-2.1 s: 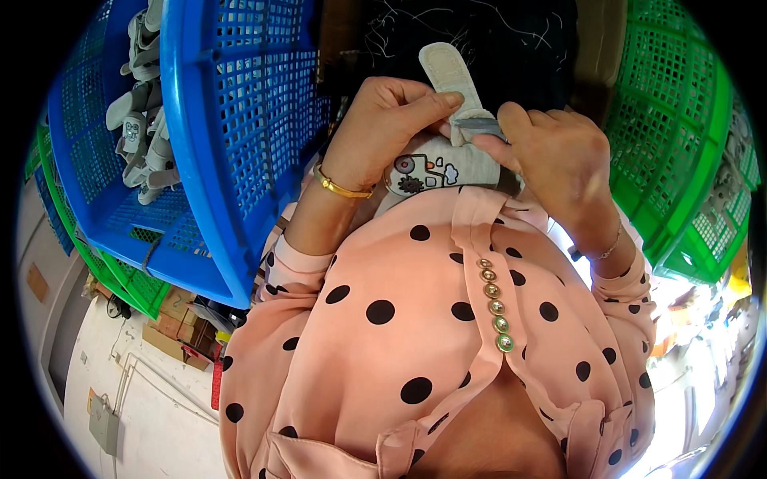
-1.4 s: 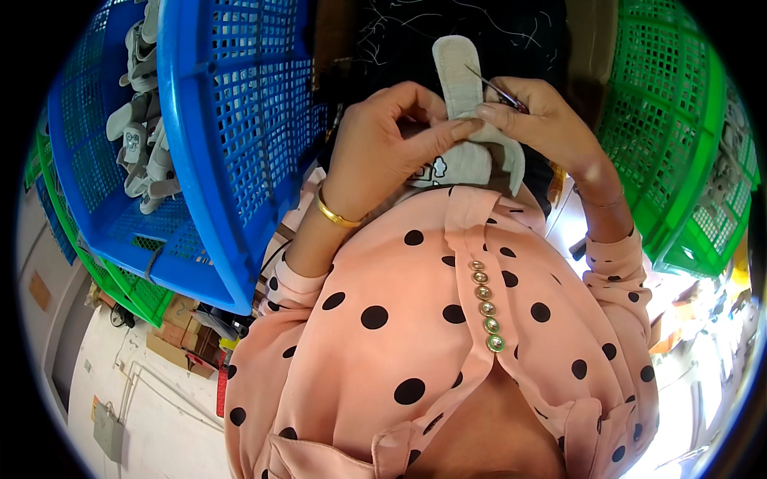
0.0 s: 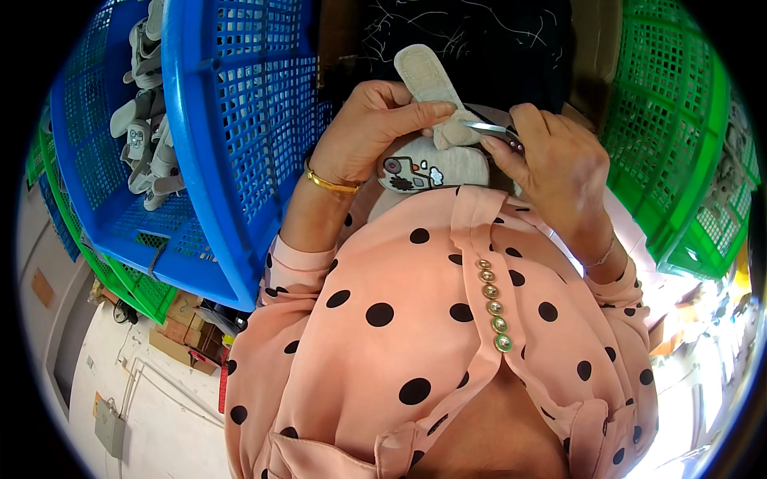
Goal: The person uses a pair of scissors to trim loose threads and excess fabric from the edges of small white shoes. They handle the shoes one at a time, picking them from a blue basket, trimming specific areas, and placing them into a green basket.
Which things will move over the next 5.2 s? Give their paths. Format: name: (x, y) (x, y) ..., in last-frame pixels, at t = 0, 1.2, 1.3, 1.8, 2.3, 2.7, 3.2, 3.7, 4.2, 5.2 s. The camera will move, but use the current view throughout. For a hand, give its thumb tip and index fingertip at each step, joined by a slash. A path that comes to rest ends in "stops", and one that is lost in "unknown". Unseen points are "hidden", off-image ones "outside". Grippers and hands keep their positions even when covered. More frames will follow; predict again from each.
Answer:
small white shoe with tractor print and strap: (449, 156) (448, 153) (448, 152) (445, 151) (450, 152) (450, 150) (452, 148) (480, 127) (480, 129) (473, 121)
small metal thread scissors: (496, 131) (496, 112) (493, 113) (487, 117) (489, 116) (502, 112) (592, 40) (541, 101) (545, 103) (533, 98)
left hand: (448, 107)/(441, 122) (446, 103)/(441, 122) (444, 103)/(439, 121) (440, 100)/(433, 119) (443, 102)/(443, 116) (445, 100)/(443, 116) (435, 97)/(430, 117) (440, 70)/(442, 92) (366, 68)/(363, 48) (443, 64)/(447, 61)
right hand: (488, 140)/(524, 137) (469, 131)/(500, 115) (464, 130)/(499, 111) (483, 132)/(526, 130) (490, 131)/(528, 132) (487, 132)/(501, 104) (578, 29)/(582, 14) (528, 114)/(535, 88) (540, 118)/(543, 98) (530, 112)/(533, 92)

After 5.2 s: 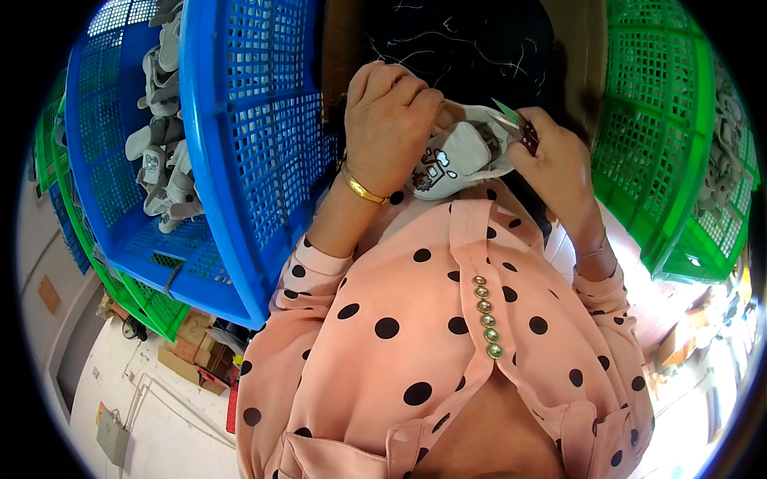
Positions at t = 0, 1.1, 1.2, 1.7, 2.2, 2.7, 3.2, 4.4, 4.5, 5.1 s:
small white shoe with tractor print and strap: (463, 152) (485, 149) (489, 150) (464, 155) (463, 156) (458, 168) (465, 158) (490, 163) (490, 163) (489, 171)
small metal thread scissors: (519, 126) (512, 123) (515, 124) (514, 128) (517, 132) (454, 107) (580, 60) (534, 117) (534, 118) (539, 111)
left hand: (432, 101)/(435, 98) (480, 185)/(476, 161) (474, 177)/(476, 151) (398, 85)/(404, 60) (414, 93)/(413, 86) (426, 107)/(437, 109) (405, 105)/(417, 110) (484, 127)/(488, 122) (483, 128)/(487, 123) (486, 129)/(499, 124)
right hand: (515, 139)/(520, 119) (517, 137)/(519, 119) (521, 139)/(523, 121) (519, 142)/(521, 120) (516, 142)/(522, 122) (437, 124)/(453, 97) (549, 71)/(567, 61) (531, 134)/(545, 132) (531, 134)/(545, 132) (535, 124)/(542, 123)

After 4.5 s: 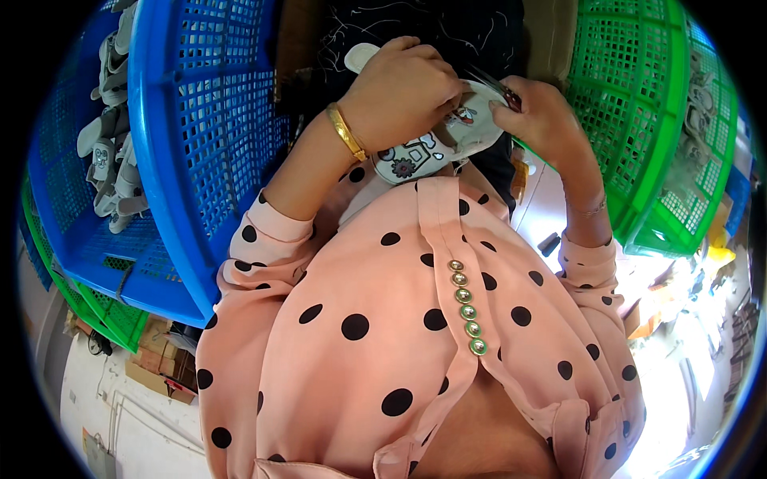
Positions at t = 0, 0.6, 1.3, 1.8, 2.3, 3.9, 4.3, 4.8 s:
left hand: (447, 100)/(451, 95) (450, 101)/(464, 96) (446, 112)/(472, 99) (434, 117)/(445, 118) (437, 118)/(427, 110) (457, 103)/(463, 97) (466, 104)/(470, 93) (464, 98)/(463, 95)
right hand: (497, 107)/(511, 106) (502, 98)/(507, 97) (497, 97)/(507, 98) (495, 100)/(507, 102) (489, 102)/(505, 107) (534, 116)/(529, 107) (536, 114)/(534, 109) (526, 122)/(529, 109)

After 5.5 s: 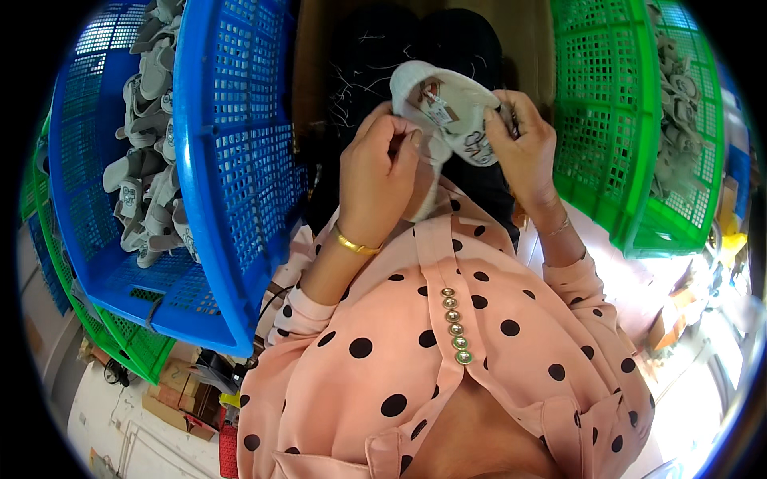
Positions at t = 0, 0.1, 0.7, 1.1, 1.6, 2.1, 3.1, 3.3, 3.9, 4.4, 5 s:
small white shoe with tractor print and strap: (446, 114) (451, 117) (430, 177) (416, 195) (412, 196) (413, 198) (432, 177) (444, 187) stops
small metal thread scissors: (511, 117) (520, 108) (464, 143) (452, 164) (434, 160) (430, 160) (448, 127) (455, 137) (471, 137) (460, 150) (459, 147)
left hand: (411, 134)/(405, 127) (383, 128)/(376, 116) (411, 163)/(413, 155) (401, 173)/(409, 170) (398, 172)/(407, 168) (399, 172)/(408, 169) (403, 156)/(401, 142) (422, 169)/(424, 154) (428, 165)/(427, 157) stops
right hand: (485, 119)/(494, 98) (490, 113)/(495, 96) (444, 155)/(442, 144) (439, 185)/(469, 161) (430, 177)/(462, 160) (431, 172)/(457, 159) (431, 144)/(441, 143) (442, 151)/(447, 161) (456, 145)/(471, 147) (460, 161)/(489, 149) (462, 160)/(487, 149)

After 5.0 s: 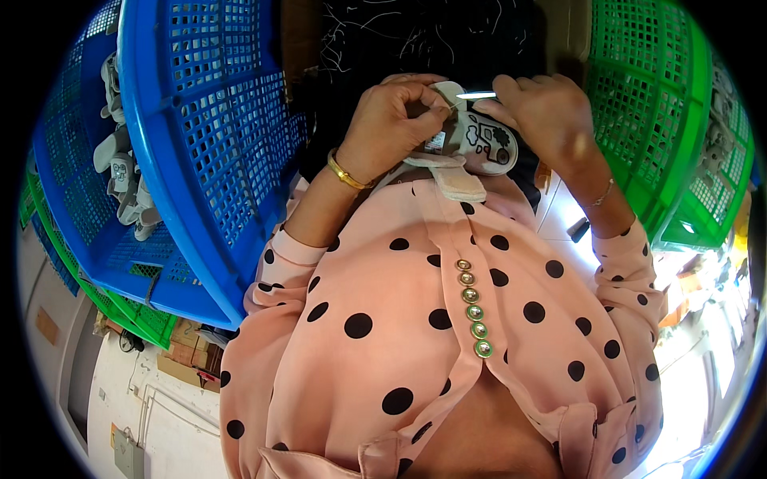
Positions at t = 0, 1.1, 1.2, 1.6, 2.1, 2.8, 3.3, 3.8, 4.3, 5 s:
small white shoe with tractor print and strap: (463, 137) (447, 132) (446, 130) (443, 146) (441, 154) (435, 109) (446, 112) (446, 110) (434, 110) (432, 110)
small metal thread scissors: (482, 96) (484, 94) (483, 92) (494, 97) (484, 63) (466, 90) (473, 99) (487, 106) (454, 104) (455, 102)
left hand: (444, 113)/(445, 109) (391, 62)/(392, 52) (365, 51)/(345, 17) (425, 115)/(427, 93) (426, 122)/(426, 115) (404, 136)/(417, 110) (425, 115)/(423, 102) (430, 109)/(424, 102) (425, 103)/(426, 101) (421, 97)/(423, 98)
right hand: (484, 111)/(515, 102) (467, 109)/(480, 109) (465, 107)/(479, 109) (459, 113)/(469, 112) (465, 90)/(460, 93) (447, 98)/(442, 131) (468, 112)/(486, 117) (487, 118)/(527, 127) (456, 120)/(507, 114) (456, 117)/(509, 109)

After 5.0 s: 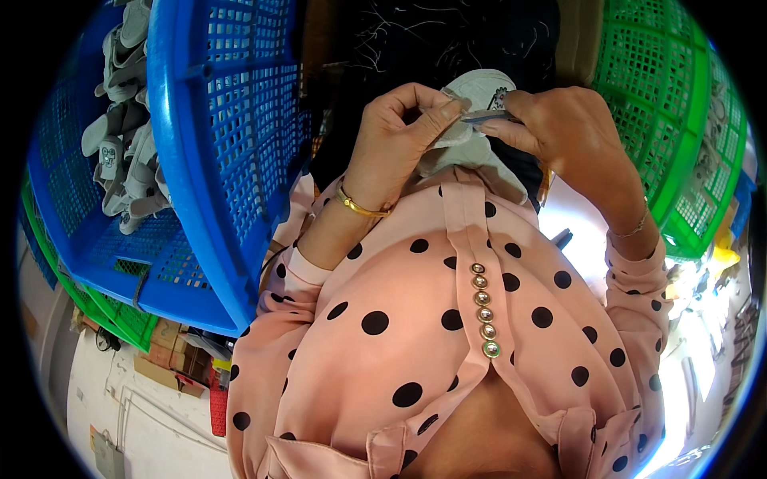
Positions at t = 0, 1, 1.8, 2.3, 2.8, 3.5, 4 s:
small white shoe with tractor print and strap: (467, 122) (445, 127) (455, 135) (459, 137) (469, 154) stops
small metal thread scissors: (489, 117) (479, 116) (466, 80) (481, 82) (491, 116) (511, 123) (482, 132)
left hand: (459, 109)/(458, 110) (362, 70)/(330, 36) (398, 82)/(391, 80) (400, 90)/(395, 75) (461, 127)/(449, 111) (457, 130)/(449, 123) (456, 127)/(444, 123)
right hand: (490, 132)/(536, 129) (477, 129)/(463, 101) (458, 99)/(472, 96) (469, 103)/(489, 105) (475, 130)/(489, 126) (494, 139)/(523, 125) (499, 147)/(521, 134)

